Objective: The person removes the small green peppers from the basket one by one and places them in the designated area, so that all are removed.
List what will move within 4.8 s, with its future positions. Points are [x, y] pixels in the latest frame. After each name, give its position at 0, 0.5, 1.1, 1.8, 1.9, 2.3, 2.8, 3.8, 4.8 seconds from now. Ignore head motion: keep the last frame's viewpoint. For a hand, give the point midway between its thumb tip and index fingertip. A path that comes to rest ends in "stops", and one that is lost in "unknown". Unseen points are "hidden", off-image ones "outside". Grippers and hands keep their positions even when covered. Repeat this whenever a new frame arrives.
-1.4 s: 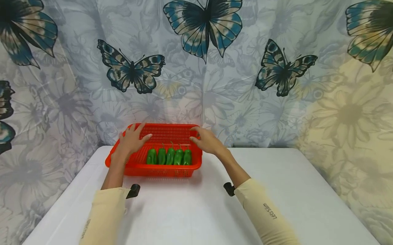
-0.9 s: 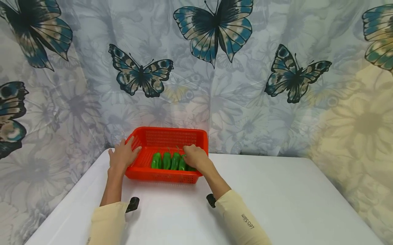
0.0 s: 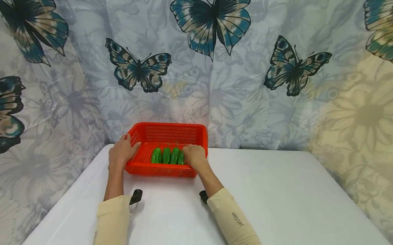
small green pepper: hidden hidden hidden [187, 160] [185, 155] [185, 145] [195, 132] [223, 151] [223, 162]
right hand: [194, 160] [193, 159] [193, 158] [193, 152] [192, 150] [191, 142] [202, 129] [229, 146] [231, 159]

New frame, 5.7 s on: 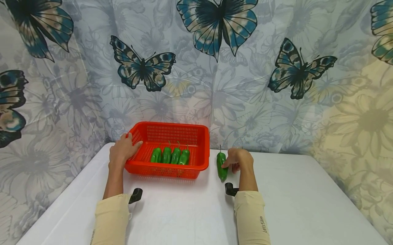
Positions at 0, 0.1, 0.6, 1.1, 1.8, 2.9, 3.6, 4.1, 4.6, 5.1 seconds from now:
right hand: [231, 169] [231, 169] [231, 168] [228, 154] [215, 143] [189, 147] [185, 156] [186, 162] stops

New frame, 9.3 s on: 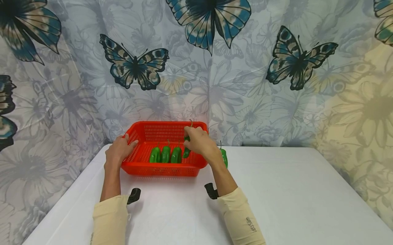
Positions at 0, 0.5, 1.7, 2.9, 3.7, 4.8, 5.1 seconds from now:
small green pepper: [187, 144] [200, 141] [232, 150] [231, 162] stops
right hand: [191, 142] [204, 137] [236, 148] [238, 156] [238, 157] [241, 155] [237, 147]

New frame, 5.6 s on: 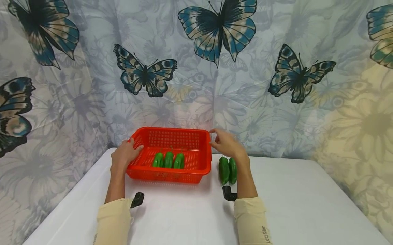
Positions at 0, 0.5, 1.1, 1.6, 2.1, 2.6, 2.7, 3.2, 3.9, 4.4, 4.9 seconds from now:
small green pepper: [179, 162] [179, 162] [179, 162] [179, 162] [180, 162] [180, 164] [180, 164] [181, 164] [180, 158] [180, 150] [192, 139]
right hand: [214, 139] [182, 149] [181, 164] [180, 169] [182, 171] [182, 170] [182, 170] [181, 171] [184, 163] [188, 153] [201, 143]

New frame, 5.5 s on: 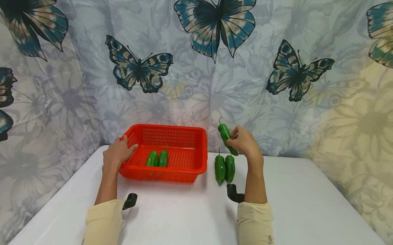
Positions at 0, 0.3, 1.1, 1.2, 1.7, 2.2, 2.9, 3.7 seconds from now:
small green pepper: [227, 139] [238, 147] [242, 168] stops
right hand: [235, 140] [247, 149] [248, 167] [247, 166] [244, 165] [243, 157] [208, 141] [170, 154]

